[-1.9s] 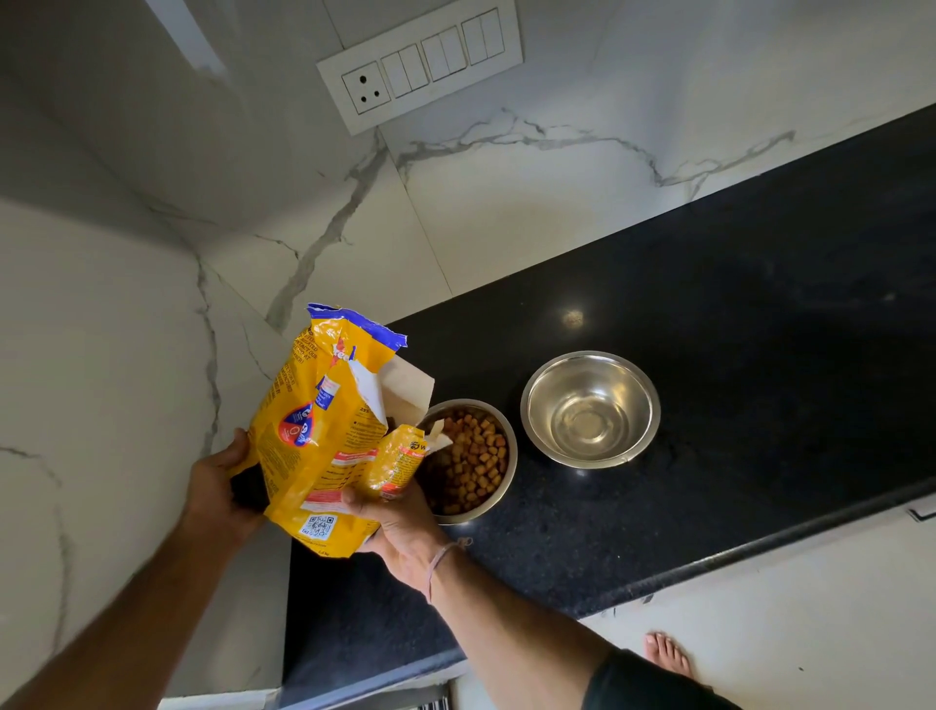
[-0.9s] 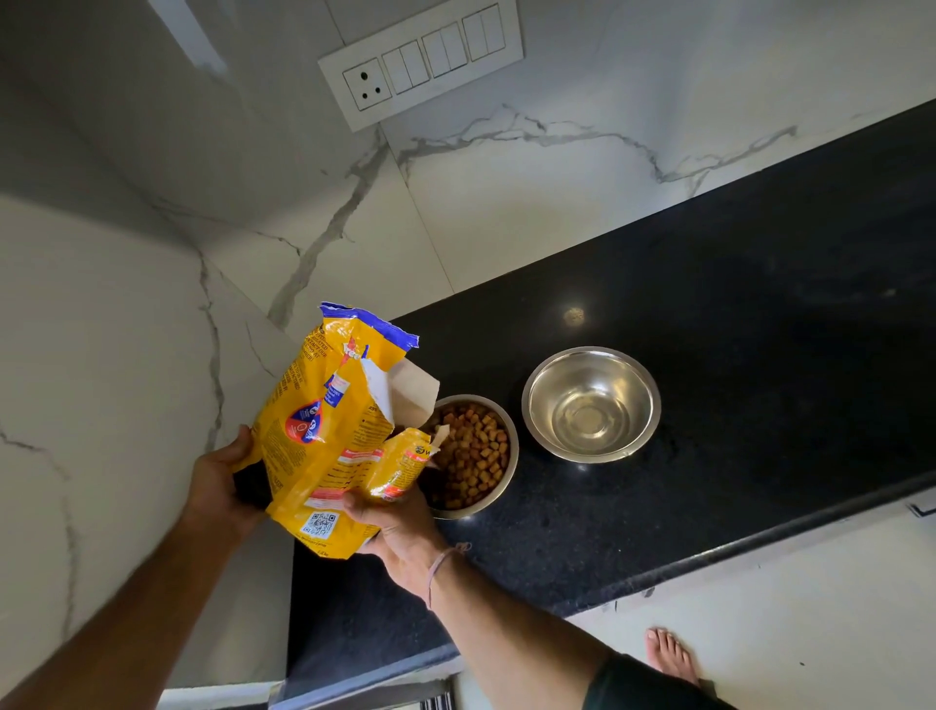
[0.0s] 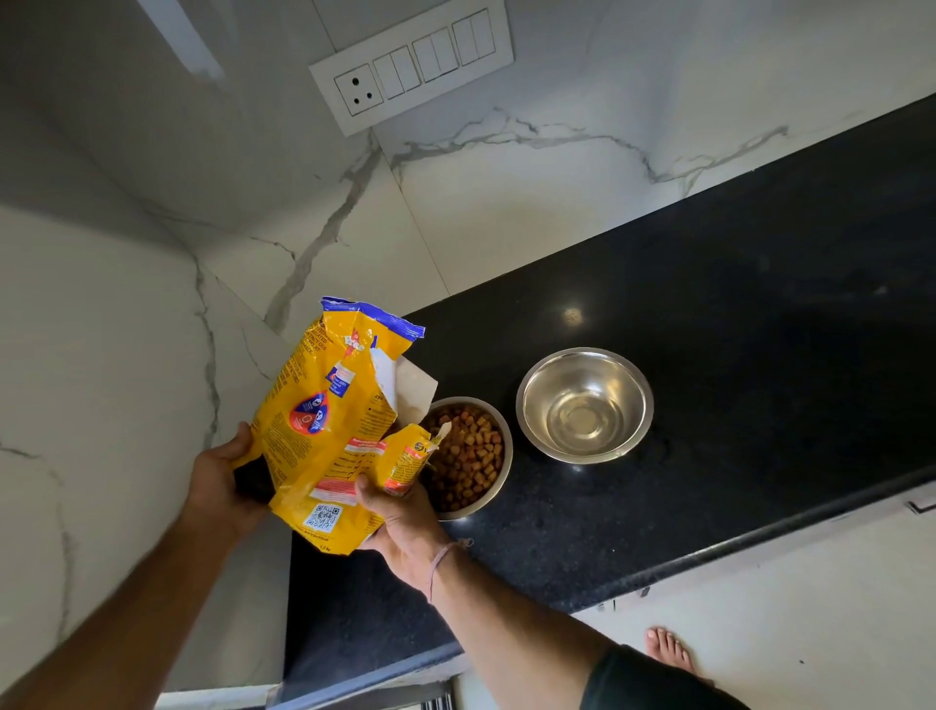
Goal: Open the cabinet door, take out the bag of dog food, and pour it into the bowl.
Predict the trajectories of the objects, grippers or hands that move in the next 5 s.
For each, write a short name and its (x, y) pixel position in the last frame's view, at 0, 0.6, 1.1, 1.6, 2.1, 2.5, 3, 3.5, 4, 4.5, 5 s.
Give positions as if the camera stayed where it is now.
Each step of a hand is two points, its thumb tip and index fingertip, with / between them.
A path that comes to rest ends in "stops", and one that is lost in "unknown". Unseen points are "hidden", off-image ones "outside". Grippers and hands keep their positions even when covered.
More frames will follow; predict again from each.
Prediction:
right hand: (344, 482)/(347, 457) (347, 475)/(349, 450) (344, 476)/(350, 453) (334, 488)/(346, 458) (335, 496)/(347, 462) (335, 496)/(350, 461) (345, 492)/(349, 456) (329, 502)/(345, 461) (338, 500)/(348, 462) (364, 480)/(360, 459) (372, 469)/(359, 449)

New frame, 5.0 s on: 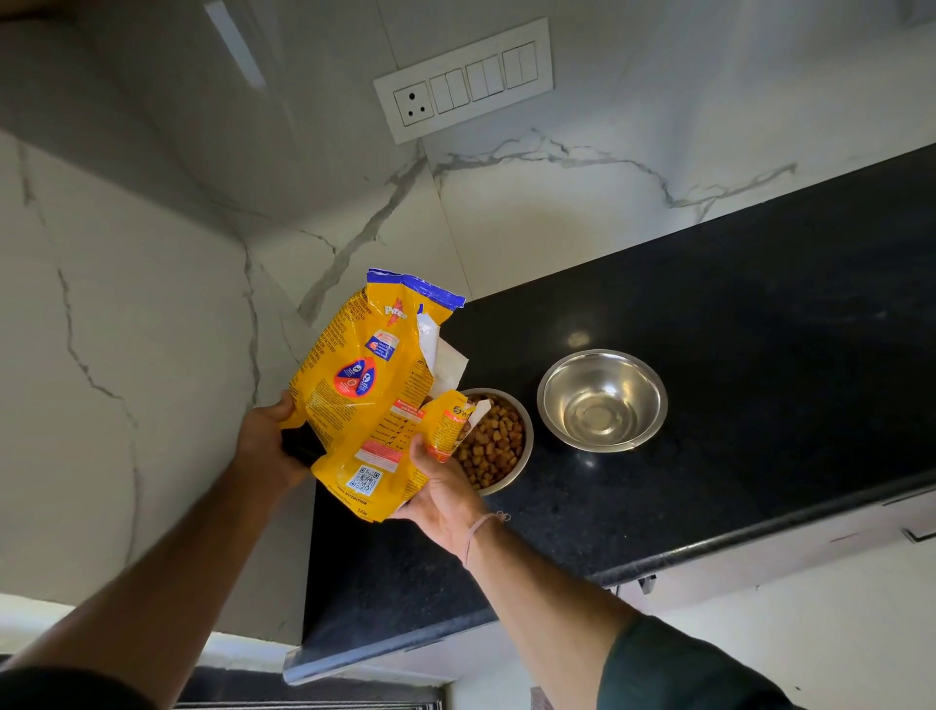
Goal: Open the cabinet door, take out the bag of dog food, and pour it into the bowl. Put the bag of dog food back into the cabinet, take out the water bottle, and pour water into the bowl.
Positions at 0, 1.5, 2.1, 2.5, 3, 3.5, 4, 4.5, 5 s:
yellow dog food bag: (377, 394) (376, 390) (371, 394) (363, 399) (341, 382) (338, 222) outside outside outside
left hand: (292, 388)/(328, 385) (286, 386)/(323, 383) (281, 393)/(318, 389) (280, 403)/(314, 396) (258, 406)/(296, 386) (236, 275)/(301, 262) outside outside outside
right hand: (407, 440)/(393, 425) (385, 455)/(386, 429) (380, 457)/(381, 433) (377, 462)/(381, 437) (377, 439)/(382, 405) (398, 282)/(402, 246) outside outside outside

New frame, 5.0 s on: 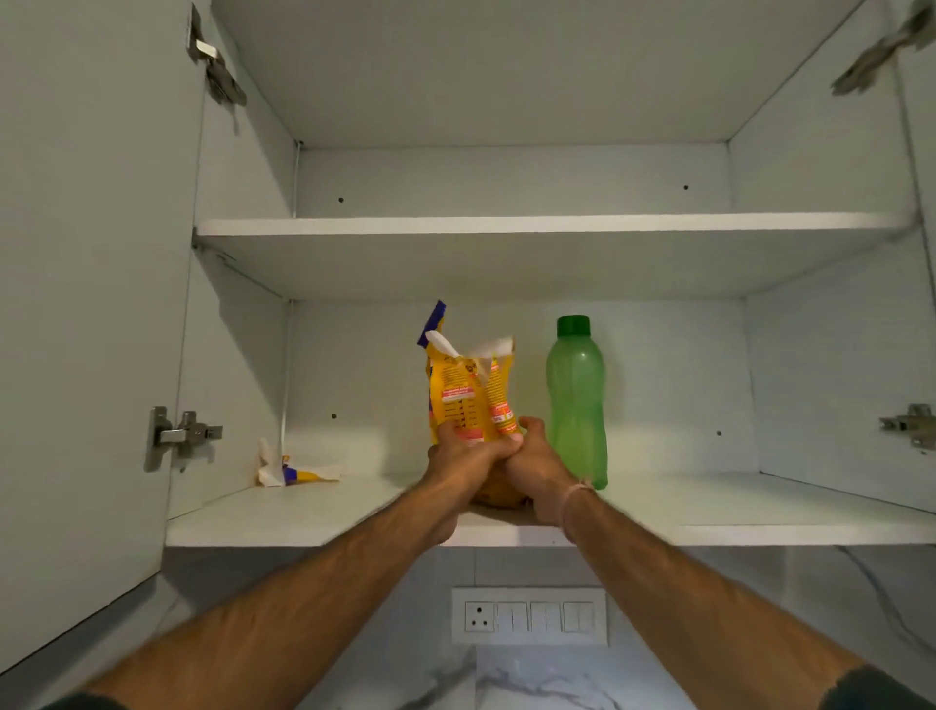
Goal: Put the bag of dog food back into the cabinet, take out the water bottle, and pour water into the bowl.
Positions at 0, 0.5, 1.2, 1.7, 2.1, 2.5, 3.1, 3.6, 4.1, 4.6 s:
yellow dog food bag: (469, 407) (483, 418) (455, 416) (464, 418) (462, 416) (496, 499) stops
green plastic water bottle: (576, 407) (576, 407) (576, 407) (576, 407) (575, 406) (580, 405) (678, 496) outside outside outside
green bottle cap: (573, 325) (573, 325) (573, 325) (573, 325) (571, 325) (576, 308) (644, 354) outside outside outside
left hand: (525, 434)/(472, 420) (525, 466)/(452, 426) (466, 465)/(409, 435) (444, 481)/(427, 439) (441, 471)/(391, 436) (483, 416)/(460, 411) (707, 380)/(664, 382) outside/(772, 698) outside outside
right hand: (479, 446)/(512, 423) (513, 507)/(502, 441) (497, 469)/(514, 420) (551, 413)/(563, 409) (550, 425)/(597, 408) (553, 432)/(588, 410) (660, 569)/(655, 492) outside outside outside

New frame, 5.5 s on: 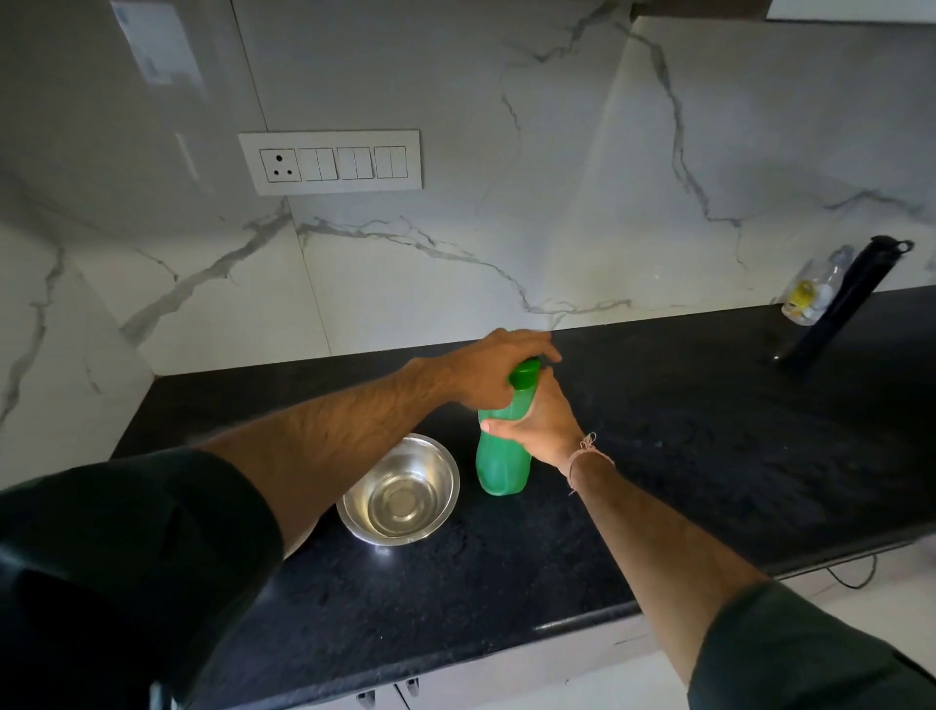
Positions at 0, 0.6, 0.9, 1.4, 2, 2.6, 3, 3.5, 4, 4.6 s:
green plastic water bottle: (505, 439) (503, 435) (500, 439) (488, 433) (498, 464) (498, 494) (499, 503) (500, 514) (503, 504) (507, 502)
green bottle cap: (525, 373) (523, 358) (511, 352) (445, 352) (429, 495) (434, 547) stops
left hand: (507, 395)/(547, 360) (547, 373)/(513, 345) (547, 353)/(494, 337) (483, 338)/(438, 350) (458, 470)/(454, 443) (473, 513)/(456, 476) (468, 506)/(449, 482) (460, 503)/(446, 495) stops
right hand: (481, 426)/(513, 374) (478, 428)/(512, 381) (465, 429)/(507, 369) (455, 444)/(492, 378) (462, 476)/(456, 392) (472, 503)/(445, 431) (477, 518)/(447, 438) (482, 542)/(453, 451) (476, 538)/(450, 460) (479, 537)/(453, 459)

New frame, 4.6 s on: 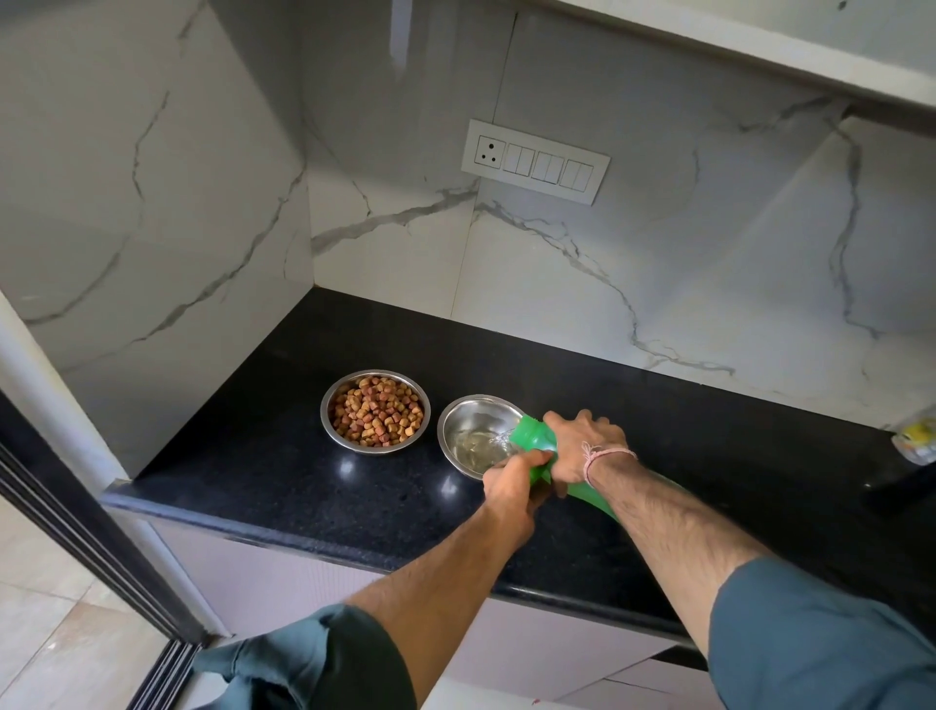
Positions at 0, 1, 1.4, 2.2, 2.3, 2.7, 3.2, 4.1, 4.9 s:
green plastic water bottle: (591, 477) (617, 467) (624, 466) (632, 462) (631, 462) (631, 458) (629, 454) (624, 452) (615, 464)
left hand: (552, 459)/(539, 458) (568, 456)/(545, 456) (569, 457)/(547, 455) (571, 456)/(549, 453) (571, 457)/(549, 454) (569, 455)/(551, 452) (566, 454)/(553, 450) stops
right hand: (557, 496)/(550, 429) (573, 493)/(561, 426) (580, 492)/(564, 424) (585, 491)/(567, 424) (587, 490)/(568, 424) (586, 487)/(567, 422) (588, 484)/(567, 421) (582, 481)/(561, 421) (570, 487)/(558, 421)

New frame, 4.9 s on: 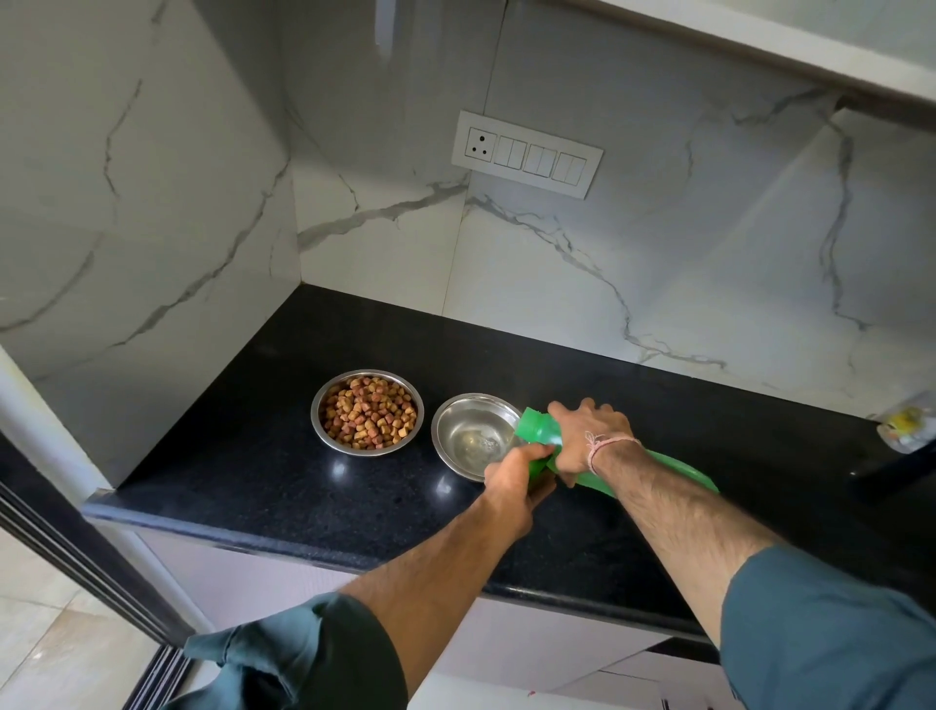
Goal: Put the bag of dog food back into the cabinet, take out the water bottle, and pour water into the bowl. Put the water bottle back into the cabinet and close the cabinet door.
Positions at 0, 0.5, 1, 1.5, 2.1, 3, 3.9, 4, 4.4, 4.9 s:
green plastic water bottle: (611, 463) (587, 474) (587, 315) outside outside outside outside outside outside outside
green bottle cap: (537, 468) (518, 406) (597, 147) outside outside outside outside outside outside outside
left hand: (556, 451)/(537, 452) (531, 377)/(523, 399) (659, 140)/(605, 159) outside outside outside outside outside outside outside
right hand: (567, 487)/(554, 420) (541, 465)/(566, 386) (545, 297)/(588, 222) outside outside outside outside outside outside outside

